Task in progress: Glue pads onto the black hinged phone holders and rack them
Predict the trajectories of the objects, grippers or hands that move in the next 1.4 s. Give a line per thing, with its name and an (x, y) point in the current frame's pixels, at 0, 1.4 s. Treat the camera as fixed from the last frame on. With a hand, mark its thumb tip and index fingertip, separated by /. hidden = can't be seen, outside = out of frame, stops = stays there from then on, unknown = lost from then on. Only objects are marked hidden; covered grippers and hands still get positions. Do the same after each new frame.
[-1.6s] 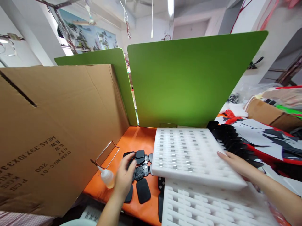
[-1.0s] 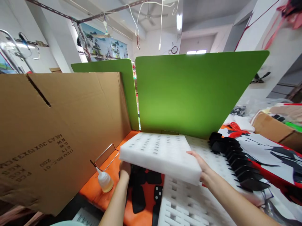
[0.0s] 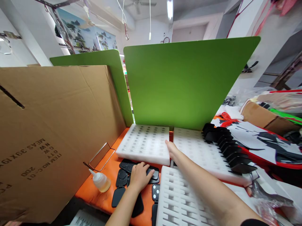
left hand: (152, 170)/(150, 167) (145, 169)/(136, 165)
right hand: (163, 139)/(161, 140) (158, 160)/(161, 155)

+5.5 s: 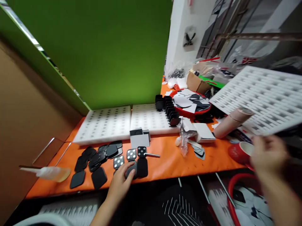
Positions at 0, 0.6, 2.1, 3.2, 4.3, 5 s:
thin silver metal rod: (152, 155) (147, 156) (163, 152) (149, 157) (163, 151) (160, 153)
black hinged phone holder: (119, 166) (119, 166) (119, 166) (118, 163) (116, 154) (109, 155)
black hinged phone holder: (132, 163) (125, 166) (122, 159) (122, 159) (135, 159) (134, 163)
black hinged phone holder: (142, 162) (142, 162) (140, 167) (143, 161) (153, 158) (141, 151)
left hand: (135, 169)/(136, 163) (134, 170)/(133, 160) (144, 159)/(146, 161) (125, 165)/(126, 152) (144, 172)/(145, 158) (117, 162)/(121, 150)

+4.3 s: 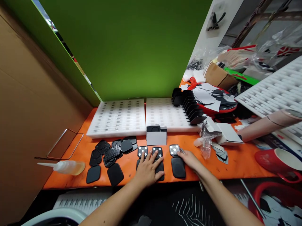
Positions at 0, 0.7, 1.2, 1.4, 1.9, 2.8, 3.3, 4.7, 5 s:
thin silver metal rod: (182, 152) (181, 154) (180, 156) (171, 153) (165, 157) hidden hidden hidden hidden
black hinged phone holder: (142, 157) (144, 164) stops
black hinged phone holder: (177, 161) (170, 159) stops
black hinged phone holder: hidden (128, 149) (136, 156) (154, 169) (157, 165) (161, 166) (162, 168) (163, 170) (163, 176)
left hand: (164, 173)/(164, 158) (135, 160)/(137, 148) (136, 155)/(143, 156) (142, 159)/(162, 168) (160, 171)/(160, 158) (166, 184)/(163, 161) (168, 180)/(168, 165) (160, 178)/(162, 164) (160, 182)/(165, 171)
right hand: (174, 152)/(173, 156) (174, 152)/(176, 158) (172, 154)/(173, 160) (166, 151)/(165, 158) (165, 157)/(163, 160) (163, 167)/(160, 170) (160, 170)/(163, 176) (164, 170)/(162, 174) (162, 174)/(165, 184)

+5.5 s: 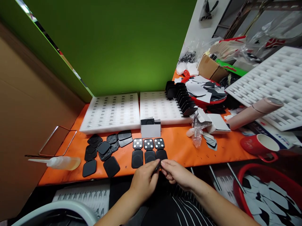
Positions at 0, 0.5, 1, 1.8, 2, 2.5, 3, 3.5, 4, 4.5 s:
thin silver metal rod: hidden (163, 167) (165, 174) (177, 162) (179, 150) (181, 147) (171, 147) (155, 158) (158, 151) (160, 150)
black hinged phone holder: (158, 166) (152, 161) (156, 170) (166, 156) (174, 152) stops
black hinged phone holder: (110, 164) (110, 164) (110, 164) (110, 164) (110, 164) (110, 164) (113, 167) (141, 160) (142, 169) (145, 170)
left hand: (156, 170)/(162, 160) (155, 162)/(157, 159) (156, 171)/(163, 165) (165, 152)/(163, 143) (172, 160)/(170, 145) (171, 167)/(168, 150) (116, 163)/(102, 156) (144, 166)/(141, 156) (151, 170)/(150, 170) (154, 169)/(155, 169)
right hand: (160, 161)/(164, 170) (161, 158)/(159, 168) (159, 165)/(161, 169) (170, 159)/(172, 163) (173, 151)/(174, 154) (175, 145)/(174, 146) (165, 145)/(165, 146) (150, 158)/(147, 159) (154, 149)/(155, 156) (154, 148)/(158, 156)

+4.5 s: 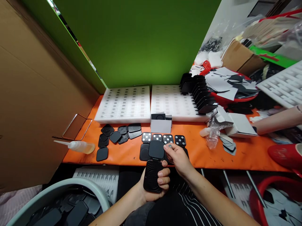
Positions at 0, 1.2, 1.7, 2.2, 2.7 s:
thin silver metal rod: (170, 147) hidden hidden hidden (167, 155)
black hinged phone holder: (154, 166) hidden (252, 122) hidden hidden
black hinged phone holder: (102, 151) (102, 151) (102, 151) (100, 143) (123, 157)
left hand: (162, 165)/(164, 166) (159, 158)/(159, 153) (111, 144)/(110, 141) (108, 144)/(99, 139) (120, 148)/(134, 147)

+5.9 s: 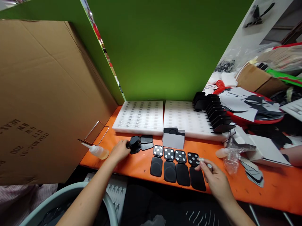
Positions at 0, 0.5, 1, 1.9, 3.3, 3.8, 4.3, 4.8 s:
thin silver metal rod: (207, 164) (183, 160) hidden hidden hidden (180, 173) (190, 187) (192, 188)
black hinged phone holder: (134, 144) (169, 173) (183, 175) (180, 171) (183, 176) (180, 172) (187, 182) (182, 174)
left hand: (131, 148)/(132, 142) (167, 175)/(177, 180) (181, 180)/(181, 168) (175, 186)/(177, 162) (176, 195)/(177, 165) (180, 181)/(181, 171) (178, 188)/(187, 177) (181, 174)/(181, 175)
right hand: (199, 163)/(197, 160) (176, 158)/(174, 160) (188, 157)/(186, 164) (181, 168)/(180, 172) (182, 170)/(181, 178) (184, 170)/(182, 179) (186, 175)/(187, 187) (189, 176)/(185, 183)

